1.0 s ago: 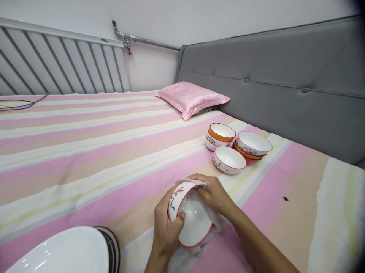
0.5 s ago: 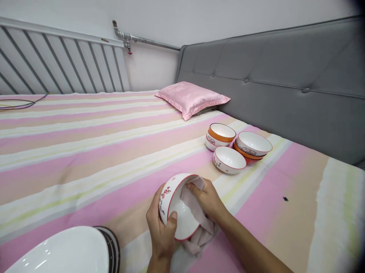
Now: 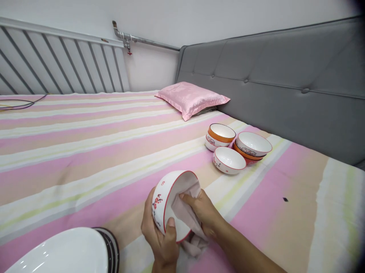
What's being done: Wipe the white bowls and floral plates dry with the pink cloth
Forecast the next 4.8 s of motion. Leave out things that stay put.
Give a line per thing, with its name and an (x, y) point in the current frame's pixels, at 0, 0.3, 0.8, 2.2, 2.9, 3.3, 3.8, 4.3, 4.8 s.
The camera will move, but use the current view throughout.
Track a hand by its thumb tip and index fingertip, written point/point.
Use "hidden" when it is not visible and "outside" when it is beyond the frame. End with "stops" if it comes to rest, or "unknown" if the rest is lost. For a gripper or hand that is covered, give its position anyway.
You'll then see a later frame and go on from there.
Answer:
white bowl with red rim and floral print: (174, 205) (176, 200) (186, 211) (176, 203) (175, 203) (181, 201) (186, 216) (182, 207) (174, 203)
pink cloth: (192, 220) (191, 219) (200, 214) (192, 216) (188, 219) (198, 232) (199, 220) (200, 234) (194, 215)
left hand: (170, 213)/(156, 190) (171, 206)/(158, 186) (190, 214)/(184, 186) (167, 208)/(158, 188) (167, 210)/(156, 189) (175, 203)/(168, 183) (181, 216)/(183, 188) (173, 208)/(168, 185) (164, 203)/(160, 185)
right hand: (179, 193)/(176, 188) (180, 192)/(178, 187) (202, 195)/(182, 185) (186, 185)/(181, 182) (180, 194)/(177, 189) (196, 185)/(188, 176) (201, 195)/(181, 185) (195, 185)/(185, 176) (185, 189)/(182, 180)

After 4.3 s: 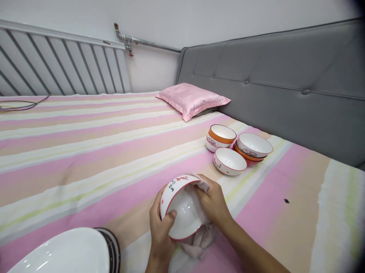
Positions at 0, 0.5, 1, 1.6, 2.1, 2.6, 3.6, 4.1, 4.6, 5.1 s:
white bowl with red rim and floral print: (184, 207) (176, 203) (176, 204) (183, 205) (183, 205) (186, 207) (174, 204) (191, 210) (187, 211) (178, 205)
pink cloth: (201, 234) (195, 216) (197, 217) (199, 218) (197, 220) (202, 217) (183, 230) (211, 221) (207, 221) (194, 219)
left hand: (175, 208)/(170, 186) (166, 203)/(162, 185) (166, 204)/(161, 185) (177, 208)/(168, 185) (176, 209)/(168, 186) (180, 210)/(173, 186) (171, 217)/(153, 195) (192, 210)/(184, 185) (182, 213)/(180, 187) (171, 208)/(164, 185)
right hand: (196, 185)/(186, 177) (187, 190)/(183, 181) unknown

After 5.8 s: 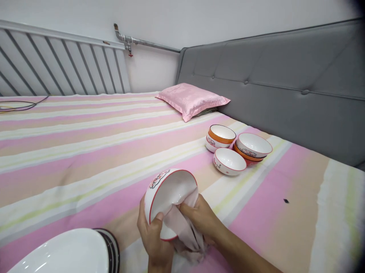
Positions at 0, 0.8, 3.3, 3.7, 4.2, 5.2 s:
white bowl with red rim and floral print: (170, 202) (163, 198) (180, 196) (171, 196) (168, 194) (162, 197)
pink cloth: (184, 227) (209, 193) (203, 195) (197, 198) (195, 212) (193, 211)
left hand: (157, 210)/(149, 191) (150, 202)/(146, 189) (178, 200)/(173, 187) (167, 198)/(159, 187) (161, 199)/(154, 189) (155, 197)/(148, 187)
right hand: (174, 200)/(170, 192) (238, 160)/(237, 155) (171, 253)/(167, 193) (167, 246)/(168, 189) outside/(153, 212) (197, 196)/(181, 179)

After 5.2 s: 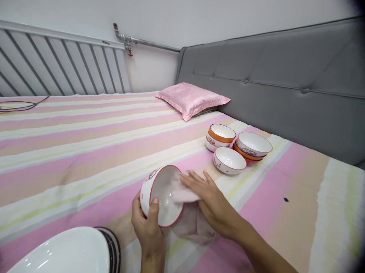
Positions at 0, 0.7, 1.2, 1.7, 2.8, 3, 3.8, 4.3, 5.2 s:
white bowl with red rim and floral print: (163, 196) (174, 206) (186, 213) (193, 209) (179, 194) (186, 191) (176, 202) (173, 198) (187, 205)
pink cloth: (193, 209) (173, 200) (183, 196) (208, 225) (198, 230) (200, 228) (201, 229) (195, 227) (206, 203)
left hand: (155, 196)/(148, 186) (185, 203)/(174, 198) (197, 216)/(180, 193) (194, 225)/(181, 187) (190, 204)/(157, 186) (188, 204)/(164, 180) (160, 202)/(160, 191) (163, 206)/(154, 194) (174, 202)/(171, 184)
right hand: (196, 195)/(181, 178) (170, 239)/(166, 196) (193, 199)/(179, 188) (204, 176)/(191, 175) (182, 203)/(172, 195) (192, 197)/(186, 184) (188, 193)/(182, 178) (182, 202)/(178, 188) (201, 184)/(191, 178)

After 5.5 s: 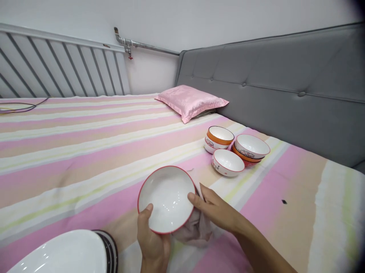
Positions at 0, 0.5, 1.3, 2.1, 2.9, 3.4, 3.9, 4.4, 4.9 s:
white bowl with red rim and floral print: (167, 199) (168, 192) (233, 146) (235, 151) (229, 158) (227, 156) (227, 156) (230, 160) (230, 160)
pink cloth: (196, 226) (195, 208) (195, 208) (195, 208) (195, 208) (195, 208) (195, 208) (195, 208) (193, 230)
left hand: (151, 201)/(154, 188) (156, 199)/(158, 184) (162, 192)/(168, 183) (164, 192)/(170, 186) (167, 192)/(171, 188) (171, 190)/(174, 186) (171, 190)/(172, 186) (173, 192)/(169, 187) (168, 203)/(167, 198)
right hand: (190, 192)/(181, 183) (190, 194)/(198, 214) (236, 159)/(234, 165) (240, 163)/(240, 167) (238, 167)/(236, 172) (241, 163)/(238, 167) (240, 161)/(237, 164) (232, 158)/(235, 178) (191, 204)/(184, 200)

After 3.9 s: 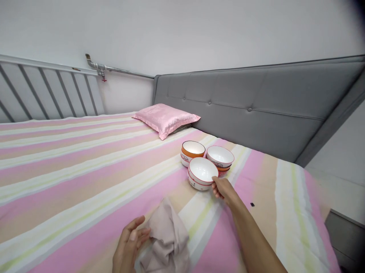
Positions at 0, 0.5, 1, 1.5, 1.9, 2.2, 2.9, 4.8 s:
pink cloth: (165, 239) (165, 239) (162, 270) outside outside outside hidden outside
left hand: (134, 227)/(140, 220) (136, 229)/(137, 222) (134, 243)/(134, 236) (148, 272)/(145, 257) outside unknown
right hand: (210, 176)/(209, 179) (198, 177)/(203, 197) (164, 236)/(157, 232) (204, 271)/(197, 258) outside outside outside outside/(238, 241)

